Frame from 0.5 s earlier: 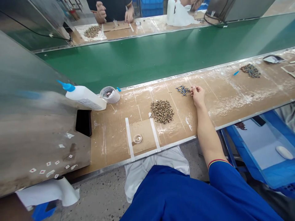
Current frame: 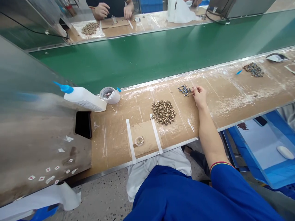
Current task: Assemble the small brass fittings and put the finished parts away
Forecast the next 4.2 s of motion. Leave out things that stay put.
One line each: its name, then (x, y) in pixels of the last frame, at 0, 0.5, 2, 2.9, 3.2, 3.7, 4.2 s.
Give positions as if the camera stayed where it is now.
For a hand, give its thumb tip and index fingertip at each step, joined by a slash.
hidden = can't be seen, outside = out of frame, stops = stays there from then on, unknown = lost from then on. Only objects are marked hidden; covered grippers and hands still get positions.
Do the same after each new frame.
right hand: (192, 84)/(193, 89) (175, 94)/(177, 97) (184, 126)/(174, 114) (185, 148)/(179, 124) (200, 142)/(193, 120) (210, 128)/(198, 122) (141, 141)/(141, 143)

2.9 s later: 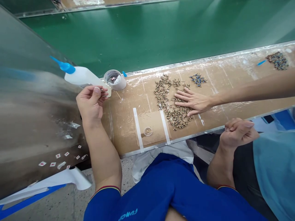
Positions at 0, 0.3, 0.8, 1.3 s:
left hand: (96, 86)/(102, 89) (97, 86)/(104, 89) (109, 83)/(104, 91) (131, 98)/(127, 98)
right hand: (197, 141)/(191, 117) (214, 136)/(207, 113) (230, 123)/(215, 116) (151, 132)/(150, 134)

